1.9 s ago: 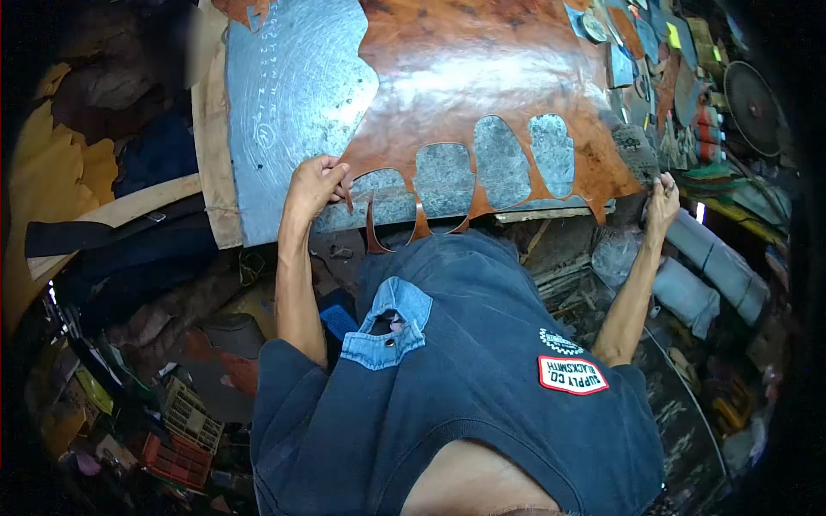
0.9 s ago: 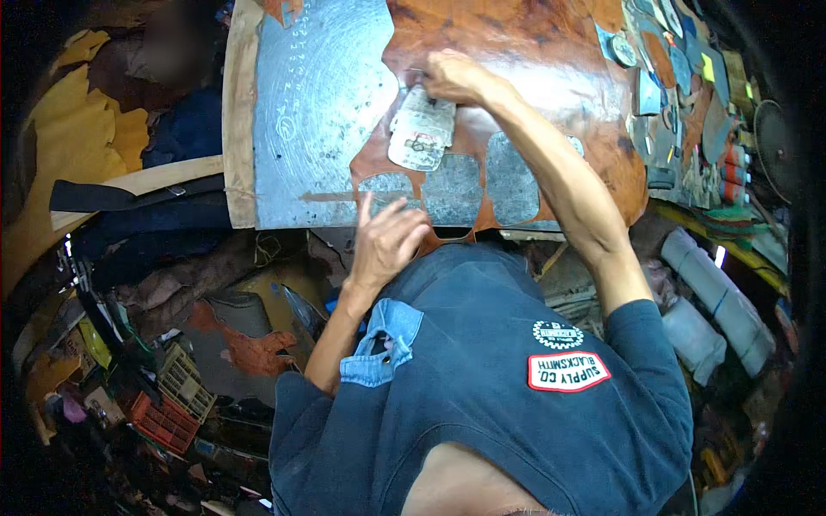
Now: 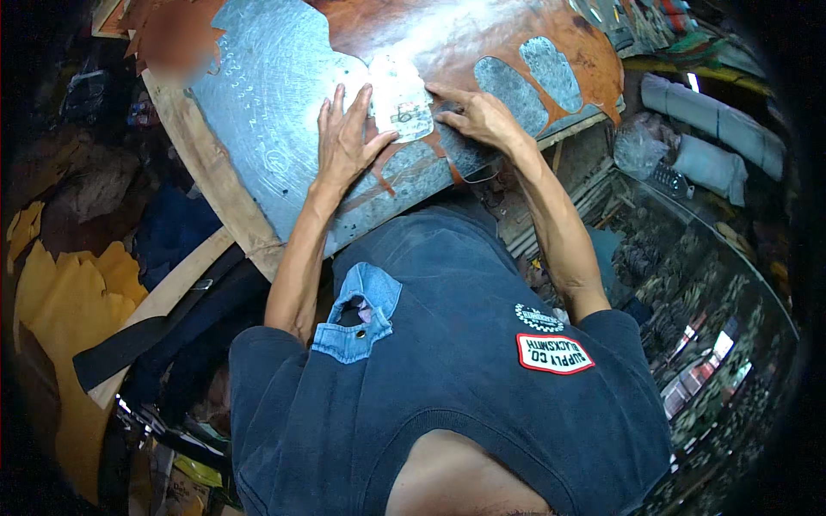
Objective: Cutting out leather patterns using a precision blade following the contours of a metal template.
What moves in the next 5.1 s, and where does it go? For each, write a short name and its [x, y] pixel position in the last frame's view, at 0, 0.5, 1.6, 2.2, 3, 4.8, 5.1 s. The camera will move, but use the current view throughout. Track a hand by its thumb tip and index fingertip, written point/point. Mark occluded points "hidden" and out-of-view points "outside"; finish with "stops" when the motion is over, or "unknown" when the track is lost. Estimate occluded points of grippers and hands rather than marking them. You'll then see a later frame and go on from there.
rounded metal template: [400, 101] [402, 99] [398, 99] [395, 97] [400, 100] [360, 182] [357, 182]
precision cutting knife: [450, 107] [452, 109] [442, 121] [437, 120] [463, 205] [406, 205] [405, 190]
left hand: [393, 137]/[369, 89] [390, 132]/[368, 84] [381, 134]/[363, 87] [378, 132]/[362, 88] [377, 124]/[376, 107] [365, 237]/[359, 191] [370, 234]/[363, 195]
right hand: [442, 115]/[431, 85] [440, 111]/[431, 83] [425, 134]/[429, 87] [419, 136]/[426, 90] [455, 208]/[455, 191] [395, 216]/[392, 178] [389, 204]/[385, 181]

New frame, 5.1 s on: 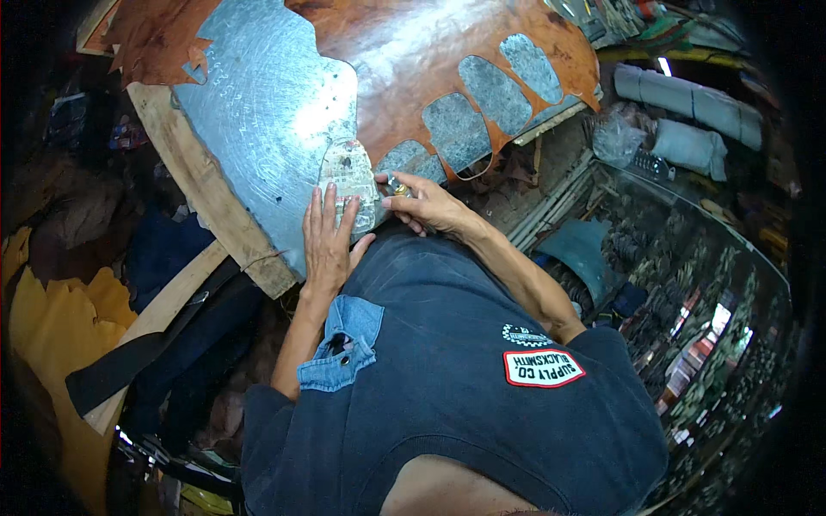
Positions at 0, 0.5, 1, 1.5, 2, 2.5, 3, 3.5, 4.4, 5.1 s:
rounded metal template: [350, 186] [362, 176] [354, 189] [473, 76] [471, 56] [389, 91] [387, 92] [389, 93] [388, 93] [381, 92]
precision cutting knife: [399, 190] [397, 184] [399, 173] [503, 121] [516, 80] [417, 73] [434, 91] [431, 98] [430, 109] [428, 112]
left hand: [366, 238]/[357, 198] [375, 235]/[346, 196] [347, 248]/[340, 218] [438, 133]/[436, 170] [408, 140]/[379, 106] [381, 153]/[357, 117] [378, 145]/[354, 109] [375, 149]/[355, 114] [374, 130]/[357, 86] [375, 132]/[352, 86]
right hand: [384, 204]/[377, 183] [385, 197]/[376, 193] [386, 188]/[387, 195] [488, 98]/[487, 95] [491, 70]/[496, 47] [407, 86]/[404, 65] [426, 103]/[417, 85] [429, 111]/[417, 93] [420, 129]/[419, 87] [420, 130]/[418, 87]

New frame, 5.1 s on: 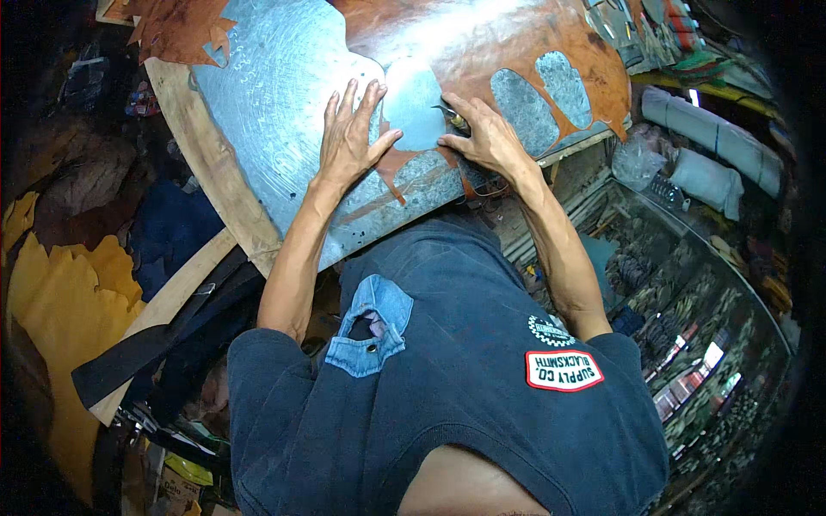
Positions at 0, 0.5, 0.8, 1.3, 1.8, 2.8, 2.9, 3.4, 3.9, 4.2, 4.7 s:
precision cutting knife: [456, 121] [468, 116] [463, 157] [401, 103] [397, 109] [396, 151] [396, 149] [400, 142] [411, 130] stops
left hand: [399, 134]/[382, 85] [398, 128]/[401, 115] [420, 109]/[401, 100] [476, 127]/[454, 107] [476, 136]/[457, 105] [434, 123]/[419, 102] [404, 119]/[407, 108] [395, 105]/[401, 100] [391, 107]/[405, 86] [386, 110]/[402, 84] [381, 113]/[400, 83]
right hand: [445, 138]/[449, 94] [462, 128]/[464, 95] [459, 166]/[458, 137] [399, 118]/[402, 99] [394, 118]/[401, 98] [394, 153]/[398, 138] [392, 154]/[397, 138] [399, 151]/[402, 131] [415, 133]/[406, 121] stops

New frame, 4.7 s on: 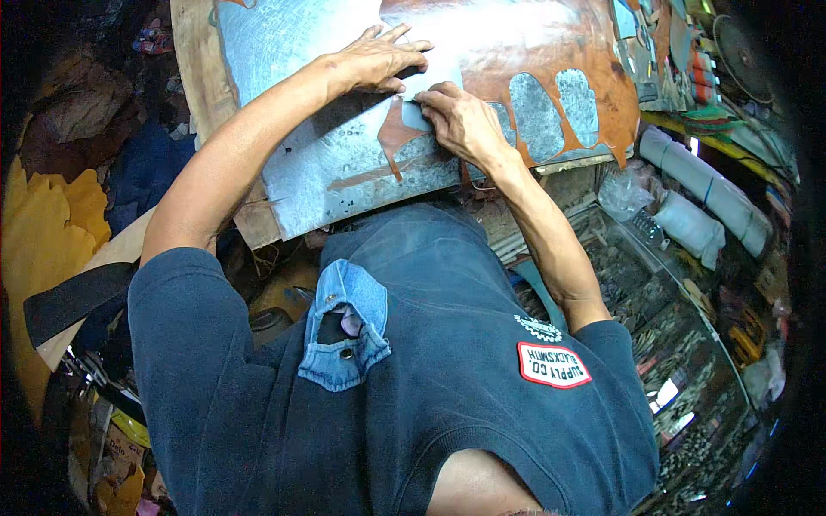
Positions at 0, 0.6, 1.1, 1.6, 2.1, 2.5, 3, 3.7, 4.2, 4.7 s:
precision cutting knife: [426, 110] [413, 114] [411, 133] [417, 142] [431, 143] [432, 136] [449, 132] [460, 127] [465, 122] [464, 104]
left hand: [393, 88]/[419, 63] [396, 87]/[422, 64] [401, 86]/[428, 63] [397, 86]/[428, 62] [396, 88]/[422, 65] [406, 107]/[422, 65] [405, 110]/[418, 68] [423, 120]/[414, 71] stops
right hand: [430, 109]/[420, 100] [412, 121]/[416, 112] [409, 136]/[415, 124] [415, 146]/[418, 132] [427, 146]/[425, 133] [431, 141]/[427, 128] [454, 138]/[444, 125] [471, 129]/[456, 121] [478, 121]/[461, 114] [480, 96]/[453, 101]

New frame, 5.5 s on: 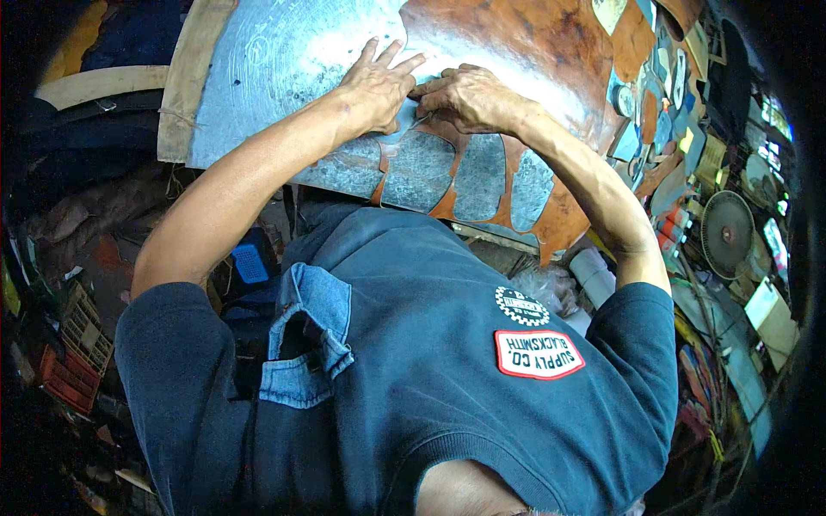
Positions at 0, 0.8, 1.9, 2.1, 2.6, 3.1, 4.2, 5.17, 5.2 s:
precision cutting knife: [430, 115] [428, 128] [413, 53] [415, 54] [424, 51] [436, 50] [439, 62] [443, 91] [441, 94]
left hand: [390, 127]/[400, 84] [387, 124]/[394, 85] [393, 123]/[397, 107] [392, 125]/[398, 108] [386, 122]/[394, 111] [384, 122]/[394, 111] [387, 126]/[397, 102] [389, 128]/[408, 99] [389, 128]/[408, 99]
right hand: [442, 118]/[426, 112] [443, 140]/[434, 127] [424, 54]/[411, 46] [425, 56]/[411, 46] [433, 51]/[423, 42] [445, 51]/[436, 43] [453, 71]/[445, 57] [444, 99]/[445, 93] [441, 103]/[444, 98]

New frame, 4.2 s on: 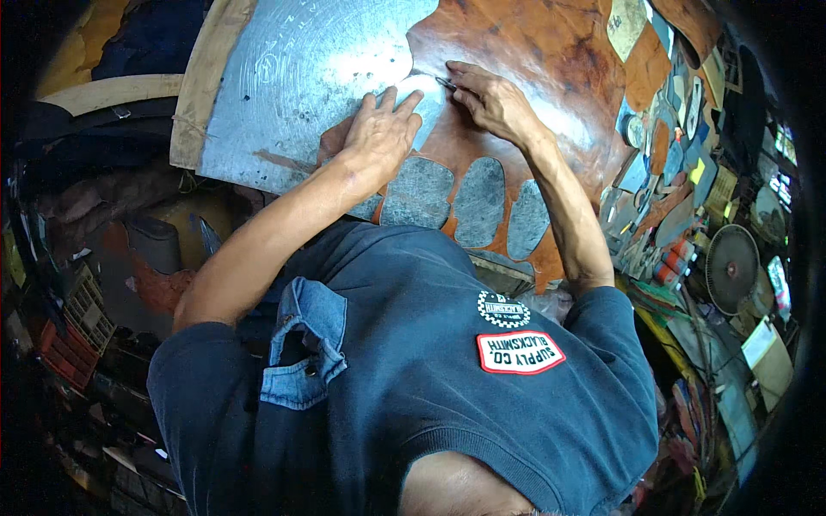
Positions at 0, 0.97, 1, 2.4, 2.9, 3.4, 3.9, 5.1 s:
rounded metal template: [423, 106] [423, 106] [423, 106] [412, 108] [405, 111] [363, 88] [386, 129] [437, 136]
precision cutting knife: [447, 84] [448, 113] [447, 116] [426, 217] [464, 153] [467, 137] [439, 165] [613, 162]
rounded brown leather cutout: hidden hidden hidden hidden hidden hidden [380, 163] [604, 147]
left hand: [392, 144]/[404, 121] [394, 146]/[414, 120] [395, 146]/[414, 119] [390, 130]/[408, 98] [411, 105]/[416, 72] [362, 73]/[379, 58] [382, 89]/[402, 91] [422, 109]/[418, 96]
right hand: [460, 94]/[453, 79] [449, 121]/[451, 115] [446, 125]/[450, 119] [421, 222]/[430, 220] [456, 156]/[461, 151] [460, 132]/[453, 132] [454, 120]/[429, 124] [609, 155]/[611, 159]

